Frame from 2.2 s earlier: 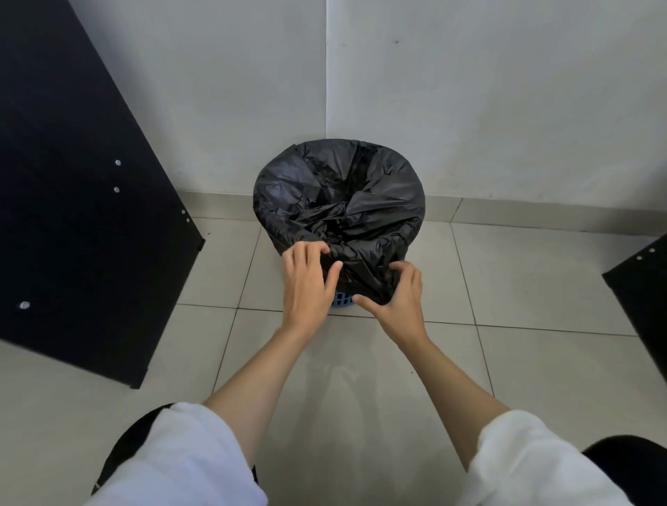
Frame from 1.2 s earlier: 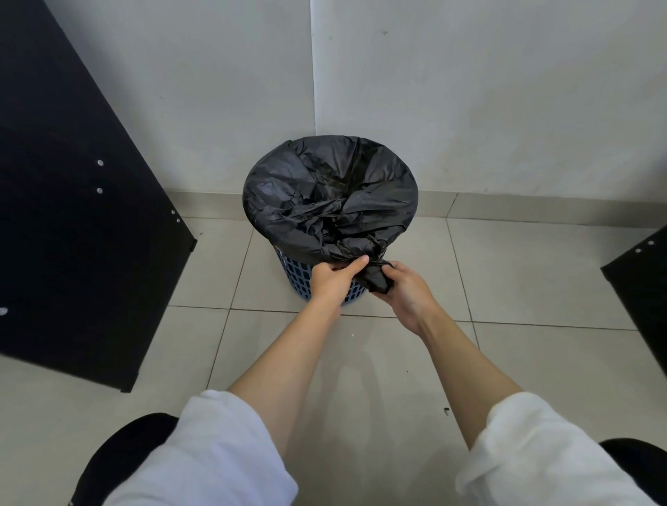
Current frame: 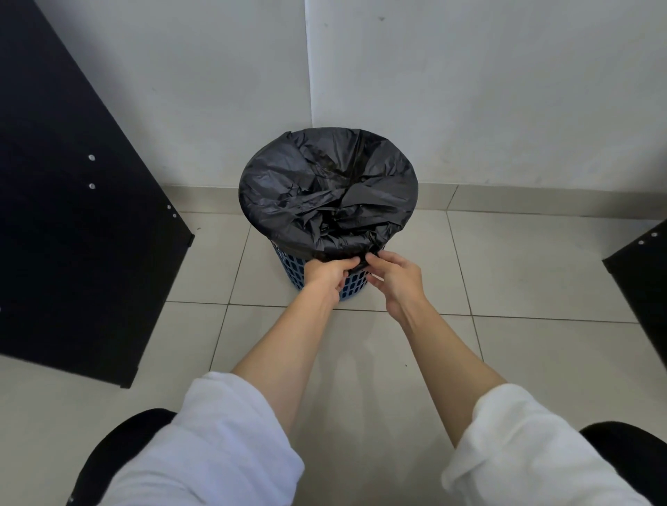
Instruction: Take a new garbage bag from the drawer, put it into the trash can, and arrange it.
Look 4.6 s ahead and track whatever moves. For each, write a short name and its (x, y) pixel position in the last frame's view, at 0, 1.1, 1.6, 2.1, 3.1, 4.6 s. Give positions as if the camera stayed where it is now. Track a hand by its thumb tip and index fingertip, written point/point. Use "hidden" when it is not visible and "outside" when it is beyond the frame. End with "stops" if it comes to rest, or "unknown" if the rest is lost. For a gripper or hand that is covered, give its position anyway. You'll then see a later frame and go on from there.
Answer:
left hand: (361, 262)/(348, 258) (357, 256)/(354, 252) (319, 223)/(300, 241) (329, 242)/(313, 241) (328, 241)/(313, 238) (330, 248)/(323, 210)
right hand: (365, 257)/(371, 253) (375, 259)/(367, 252) (366, 234)/(372, 241) (365, 238)/(374, 233) (369, 218)/(369, 224) (352, 264)/(357, 237)

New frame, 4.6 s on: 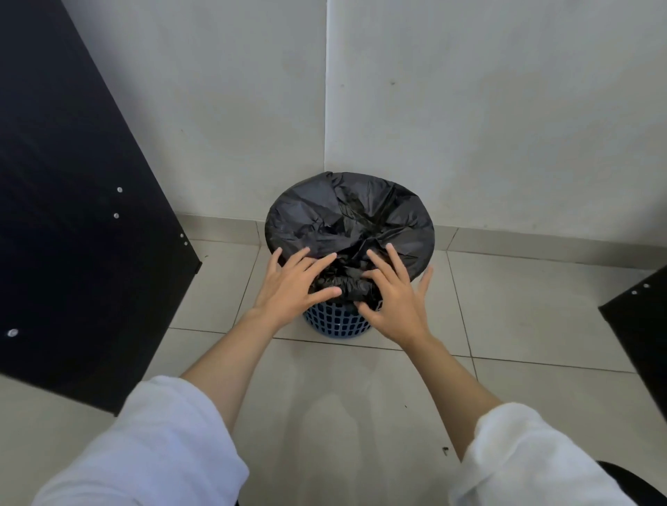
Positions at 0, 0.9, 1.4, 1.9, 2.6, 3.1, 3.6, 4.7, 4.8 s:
left hand: (339, 287)/(333, 250) (347, 281)/(345, 267) (351, 281)/(352, 267) (365, 299)/(366, 298) (368, 301)/(361, 299) (362, 300)/(359, 296) (334, 286)/(327, 293) (356, 280)/(355, 272) (356, 280)/(355, 274)
right hand: (358, 302)/(364, 276) (383, 304)/(409, 286) (384, 304)/(380, 299) (382, 308)/(382, 309) (364, 311)/(363, 315) (372, 297)/(362, 302) (363, 296)/(367, 280) (384, 286)/(376, 280) (383, 278)/(373, 278)

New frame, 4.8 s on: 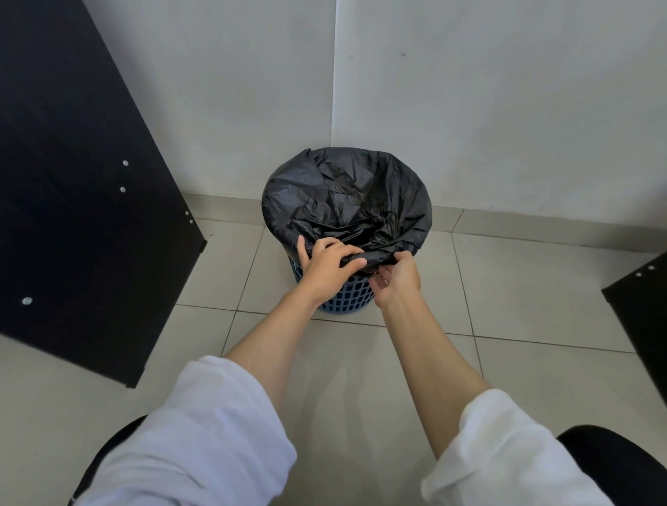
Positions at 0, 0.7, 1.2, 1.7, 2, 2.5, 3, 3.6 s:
left hand: (363, 255)/(362, 250) (357, 246)/(362, 248) (318, 239)/(278, 214) (318, 241)/(279, 219) (318, 243)/(281, 220) (318, 245)/(280, 226) (323, 246)/(286, 223) (326, 226)/(316, 229)
right hand: (391, 254)/(380, 255) (375, 242)/(369, 252) (363, 245)/(371, 251) (364, 247)/(378, 256) (373, 253)/(386, 260) (367, 239)/(375, 253) (367, 243)/(381, 261) (375, 230)/(384, 230)

